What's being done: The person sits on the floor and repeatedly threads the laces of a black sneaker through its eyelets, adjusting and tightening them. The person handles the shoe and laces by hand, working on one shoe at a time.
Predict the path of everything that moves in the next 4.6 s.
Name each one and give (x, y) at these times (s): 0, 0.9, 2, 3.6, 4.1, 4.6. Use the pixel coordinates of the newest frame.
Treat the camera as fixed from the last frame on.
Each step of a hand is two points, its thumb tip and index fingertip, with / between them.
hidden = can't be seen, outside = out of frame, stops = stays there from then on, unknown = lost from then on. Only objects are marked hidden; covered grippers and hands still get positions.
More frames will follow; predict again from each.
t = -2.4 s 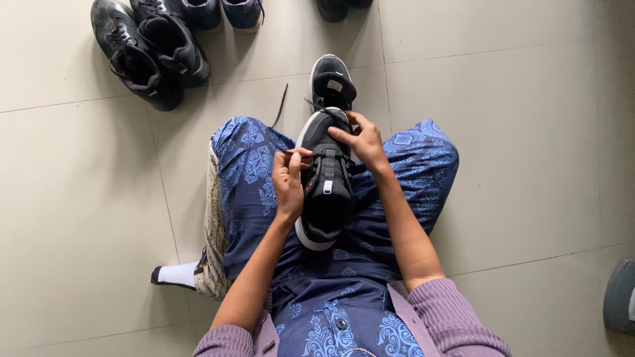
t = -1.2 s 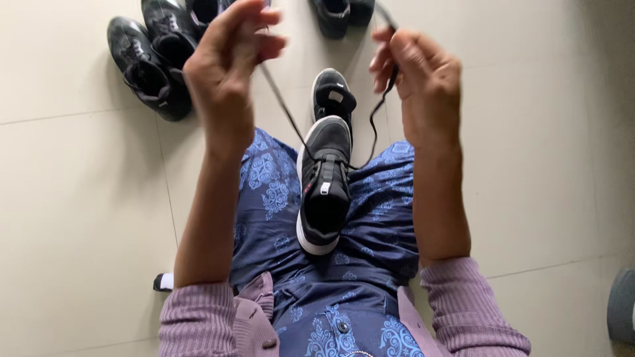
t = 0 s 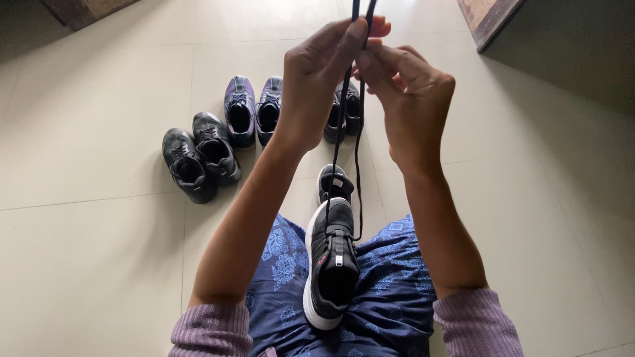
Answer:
black sneaker with white sole: (332, 264) (332, 264) (332, 264) (333, 178) (332, 213) (331, 220)
black shoelace: (346, 129) (350, 124) (369, 121) (390, 71) (390, 78) (382, 84)
left hand: (354, 36)/(375, 25) (375, 78)/(387, 74) (374, 87)/(386, 63) (333, 163)/(329, 147) (349, 185)/(349, 181) (352, 191)/(349, 187)
right hand: (361, 64)/(364, 47) (370, 42)/(364, 32) (390, 50)/(384, 46) outside outside outside

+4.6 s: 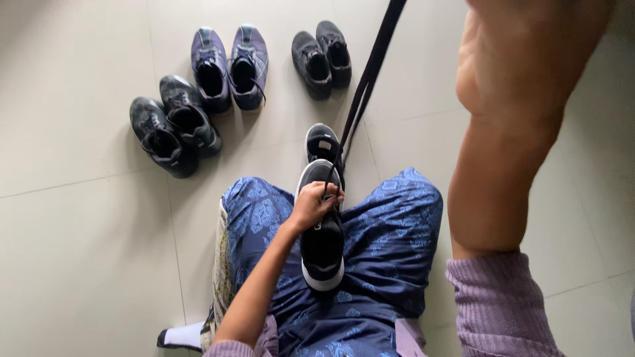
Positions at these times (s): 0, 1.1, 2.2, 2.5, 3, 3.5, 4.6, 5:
black sneaker with white sole: (321, 228) (315, 215) (320, 199) (318, 201) (317, 203) (318, 209) (317, 215) (317, 216)
black shoelace: (365, 89) (347, 148) (314, 182) (309, 183) (311, 185) (311, 188) (309, 197) (308, 199)
left hand: (341, 197)/(338, 194) (182, 37)/(191, 68) (309, 196)/(306, 187) (309, 199)/(303, 188) (307, 201)/(304, 193) (307, 205)/(304, 197) (306, 209)/(301, 203) (304, 210)/(302, 204)
right hand: outside (432, 63)/(442, 45) (325, 176)/(321, 171) (330, 172)/(327, 163) (326, 174)/(323, 169) (324, 179)/(319, 170) (320, 197)/(315, 185) (314, 198)/(309, 186)

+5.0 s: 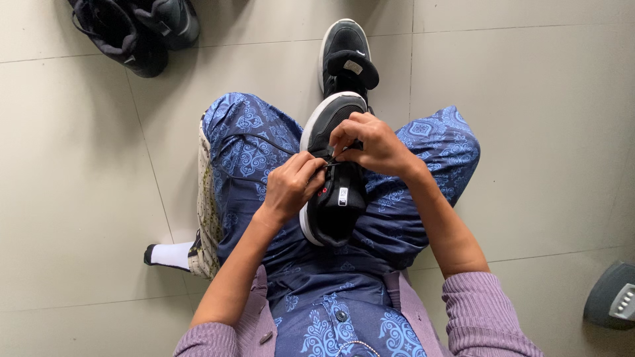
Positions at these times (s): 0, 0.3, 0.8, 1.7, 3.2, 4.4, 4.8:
black shoelace: (330, 159) (329, 157) (327, 157) (315, 159) (311, 168) (333, 159) (333, 158)
left hand: (323, 171)/(321, 164) (322, 172)/(321, 164) (318, 166)/(320, 159) (317, 180)/(311, 175) (284, 215)/(272, 213) (322, 174)/(318, 167) (323, 169)/(320, 163)
right hand: (337, 158)/(333, 143) (338, 152)/(332, 147) (333, 154)/(332, 150) (349, 171)/(358, 156) (349, 195)/(362, 180) (354, 167)/(353, 158) (348, 157)/(350, 151)

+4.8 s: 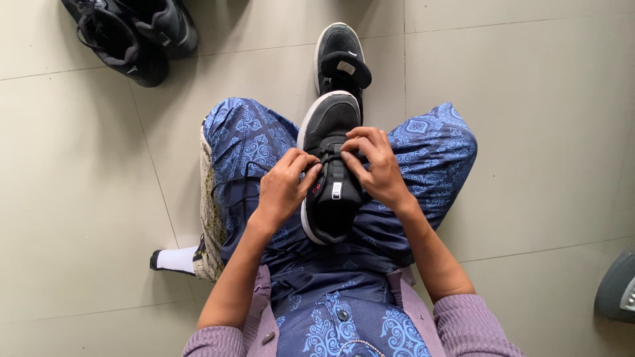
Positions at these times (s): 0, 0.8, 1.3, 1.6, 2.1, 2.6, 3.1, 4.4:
black shoelace: (328, 157) (346, 139) (353, 123) (322, 154) (331, 145) (342, 143) (339, 145) (338, 152)
right hand: (343, 156)/(344, 150) (378, 117)/(383, 112) (386, 97)/(380, 94) (330, 160)/(329, 152) (343, 135)/(341, 126) (356, 122)/(358, 117) (350, 129)/(348, 118) (347, 157)/(350, 154)

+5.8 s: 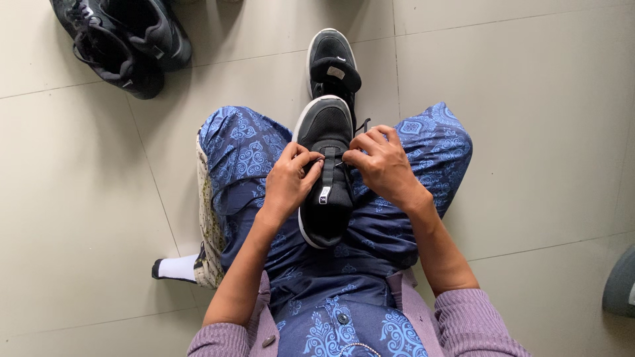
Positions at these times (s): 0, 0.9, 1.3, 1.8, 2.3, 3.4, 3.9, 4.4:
left hand: (322, 163)/(320, 156) (322, 163)/(321, 156) (321, 163)/(320, 156) (324, 162)/(320, 154) (326, 161)/(324, 151) (319, 167)/(310, 149) (316, 159)/(312, 146) (318, 158)/(318, 149)
right hand: (354, 156)/(347, 157) (348, 156)/(345, 154) (342, 155)/(337, 153) (342, 157)/(338, 151) (343, 157)/(340, 157) (342, 162)/(346, 155) (338, 156)/(340, 156) (320, 186)/(339, 156)

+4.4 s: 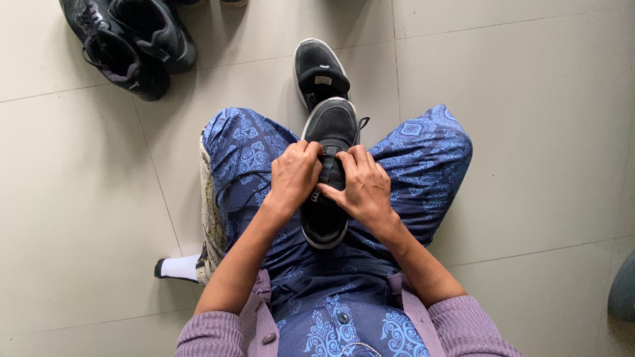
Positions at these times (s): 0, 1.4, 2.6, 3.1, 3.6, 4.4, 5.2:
black shoelace: (330, 151) (319, 160) (299, 164) (340, 155) (340, 156) (341, 157) (331, 158)
left hand: (319, 159)/(320, 151) (305, 168)/(294, 166) (269, 180)/(257, 179) (330, 161)/(326, 159) (330, 158)/(325, 158) (334, 157)/(324, 158) (322, 161)/(315, 157)
right hand: (321, 187)/(340, 157) (332, 182)/(357, 158) (348, 169)/(353, 158) (348, 163)/(354, 158) (347, 165)/(351, 162) (350, 170)/(355, 155) (349, 166)/(351, 155)

